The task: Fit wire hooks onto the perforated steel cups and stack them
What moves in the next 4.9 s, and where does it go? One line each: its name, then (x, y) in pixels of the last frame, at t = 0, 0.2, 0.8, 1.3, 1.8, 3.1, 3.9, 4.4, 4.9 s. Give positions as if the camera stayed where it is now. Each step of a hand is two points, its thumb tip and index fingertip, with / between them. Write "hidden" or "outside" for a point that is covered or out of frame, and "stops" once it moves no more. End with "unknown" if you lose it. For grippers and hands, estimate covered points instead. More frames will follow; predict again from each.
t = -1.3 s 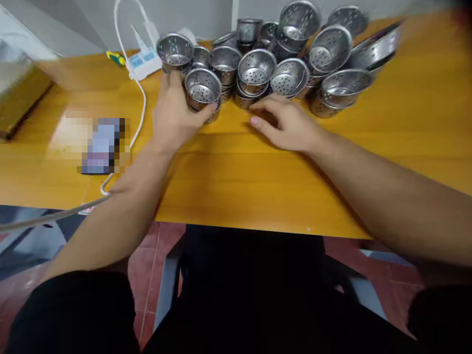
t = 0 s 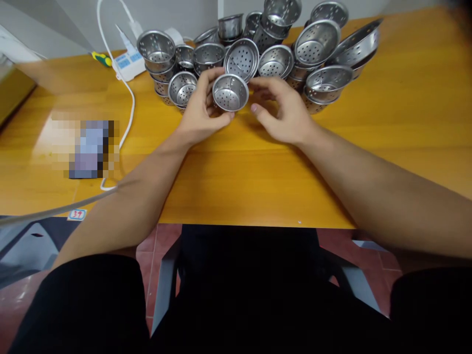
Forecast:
perforated steel cup: (230, 94) (234, 107) (234, 111) (234, 114) (233, 120) (224, 127) stops
perforated steel cup: (182, 89) (182, 89) (182, 89) (182, 89) (182, 89) (215, 80) (232, 108) (232, 109) (221, 104)
left hand: (234, 116)/(228, 77) (241, 131)/(238, 92) (244, 133)/(242, 94) (236, 138)/(244, 97) (242, 144)/(236, 112) (203, 108)/(210, 96) (238, 126)/(242, 84) (235, 129)/(243, 92) (223, 121)/(223, 75)
right hand: (249, 109)/(241, 82) (243, 121)/(227, 111) (236, 139)/(230, 125) (236, 132)/(233, 124) (244, 146)/(246, 139) (249, 124)/(240, 98) (237, 135)/(225, 122) (234, 136)/(227, 108) (257, 102)/(253, 100)

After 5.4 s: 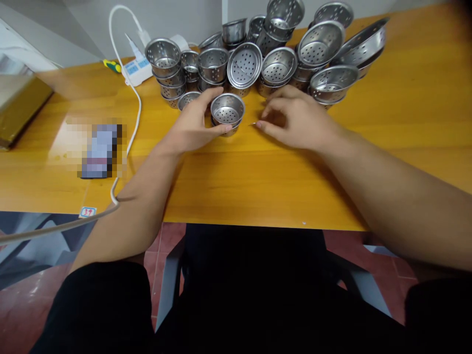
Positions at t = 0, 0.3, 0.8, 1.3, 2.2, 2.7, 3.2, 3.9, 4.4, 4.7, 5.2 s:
perforated steel cup: (227, 111) (228, 111) (230, 120) stops
perforated steel cup: (189, 101) (189, 101) (192, 103) (196, 98) (236, 109) (233, 111) (222, 90) (229, 101) (231, 100) (229, 112) (229, 112)
perforated steel cup: (279, 66) (279, 66) (279, 66) (279, 66) (279, 66) (279, 66) (279, 66) (279, 66) (279, 66) (280, 77) (256, 75)
left hand: (222, 129)/(227, 92) (228, 130)/(228, 89) (199, 114)/(184, 98) (219, 128)/(220, 100) (234, 135)/(247, 89) (233, 133)/(242, 93) (223, 115)/(218, 51) (225, 120)/(227, 74) (221, 115)/(214, 67) (219, 107)/(218, 69) (241, 123)/(238, 51)
right hand: (251, 127)/(257, 122) (251, 128)/(258, 123) (250, 127)/(247, 116) (255, 122)/(242, 102) (244, 137)/(241, 119) (244, 135)/(246, 130) (255, 119)/(254, 106) (248, 135)/(234, 99) (261, 109)/(262, 80) (268, 96)/(265, 98) (263, 105)/(254, 103)

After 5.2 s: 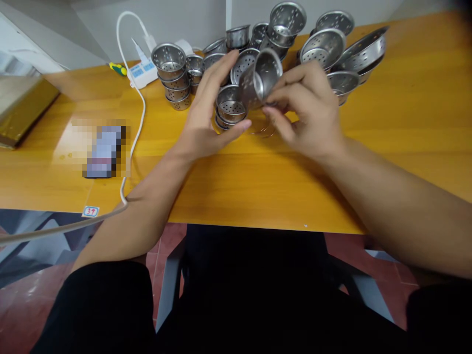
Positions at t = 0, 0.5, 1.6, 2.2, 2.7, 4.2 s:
perforated steel cup: (260, 80) (245, 98) (233, 87) (233, 91) stops
perforated steel cup: (273, 96) (273, 96) (273, 96) (273, 96) (273, 96) (246, 97)
left hand: (244, 125)/(243, 56) (244, 134)/(254, 65) (224, 106)/(220, 61) (223, 112)/(213, 66) (233, 127)/(210, 65) (250, 136)/(258, 57)
right hand: (266, 109)/(257, 107) (254, 129)/(256, 115) (261, 119)/(259, 108) (249, 135)/(245, 81) (259, 116)/(257, 78) (253, 136)/(256, 116)

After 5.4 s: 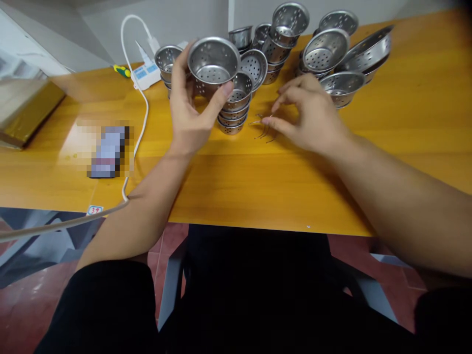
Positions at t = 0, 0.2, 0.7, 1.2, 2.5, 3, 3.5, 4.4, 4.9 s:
perforated steel cup: (232, 130) (232, 130) (232, 130) (232, 130) (232, 130) (232, 130) (232, 130) (216, 125) (171, 111)
perforated steel cup: (233, 122) (233, 122) (233, 122) (233, 122) (233, 122) (233, 122) (233, 122) (216, 118) (166, 101)
perforated steel cup: (213, 67) (221, 70) (234, 76) stops
perforated steel cup: (168, 61) (168, 61) (168, 61) (168, 61) hidden (167, 67) (174, 69) (191, 21) (267, 77)
perforated steel cup: (169, 83) (169, 83) (169, 83) (169, 83) hidden (172, 89) (177, 89) (194, 50) (258, 108)
perforated steel cup: (178, 95) (178, 95) (178, 95) (178, 95) hidden (177, 99) (181, 100) (196, 77) (254, 123)
perforated steel cup: (182, 105) (182, 105) (182, 105) (182, 105) hidden (185, 109) (187, 110) (196, 95) (253, 137)
left hand: (224, 88)/(199, 40) (222, 96)/(200, 38) (225, 95)/(217, 40) (247, 100)/(236, 45) unknown
right hand: (258, 123)/(259, 105) (254, 133)/(259, 120) (242, 142)/(241, 72) (245, 139)/(244, 77) (246, 144)/(245, 109) (244, 145)/(239, 112) (245, 145)/(242, 111) (233, 158)/(221, 119) unknown

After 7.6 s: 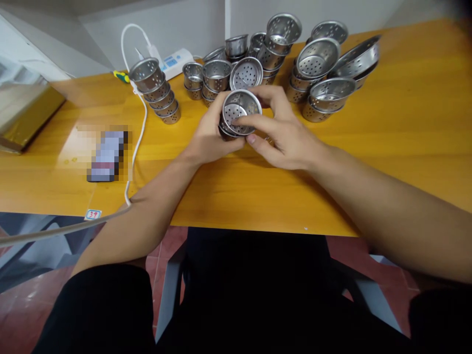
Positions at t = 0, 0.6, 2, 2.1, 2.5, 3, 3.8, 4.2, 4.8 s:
perforated steel cup: (241, 112) (241, 114) (234, 98) (218, 86) (204, 102) (213, 118) (223, 123) stops
perforated steel cup: (230, 133) (230, 133) (230, 133) (230, 133) (230, 133) (240, 122) (241, 110) (243, 112) (206, 99)
left hand: (252, 139)/(243, 99) (250, 143)/(243, 95) (232, 110)/(228, 76) (215, 99)/(215, 72) (214, 109)/(203, 90) (218, 136)/(212, 107) (244, 130)/(246, 87) (245, 131)/(253, 94) (210, 113)/(199, 70)
right hand: (247, 141)/(231, 126) (249, 135)/(240, 118) (260, 125)/(259, 119) (256, 135)/(258, 128) (251, 139)/(245, 109) (247, 147)/(240, 136) (253, 138)/(247, 126) (249, 137)/(247, 124) (257, 130)/(254, 117)

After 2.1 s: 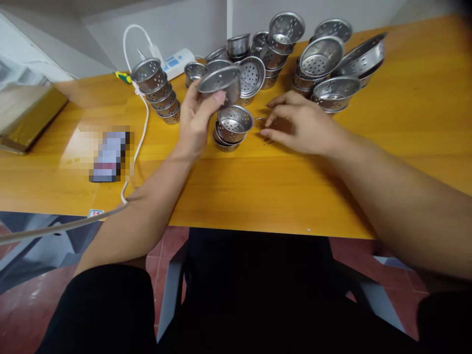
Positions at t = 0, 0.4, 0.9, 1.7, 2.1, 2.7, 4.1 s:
perforated steel cup: (220, 86) (205, 101) (215, 118) (225, 123) (225, 123) (225, 123) hidden
perforated steel cup: (235, 124) (235, 124) (241, 122) (242, 109) (245, 112) (208, 99) (224, 105)
perforated steel cup: (229, 141) (229, 141) (229, 141) (229, 141) (229, 141) (229, 141) (239, 127)
left hand: (216, 99)/(217, 72) (216, 109)/(204, 90) (219, 136)/(214, 107) (246, 129)/(248, 86) (246, 131)/(255, 93) (211, 112)/(200, 70) (237, 150)/(241, 106)
right hand: (257, 135)/(260, 128) (253, 139)/(246, 109) (249, 147)/(242, 136) (255, 138)/(248, 126) (251, 137)/(248, 124) (259, 130)/(256, 117) (247, 150)/(237, 138)

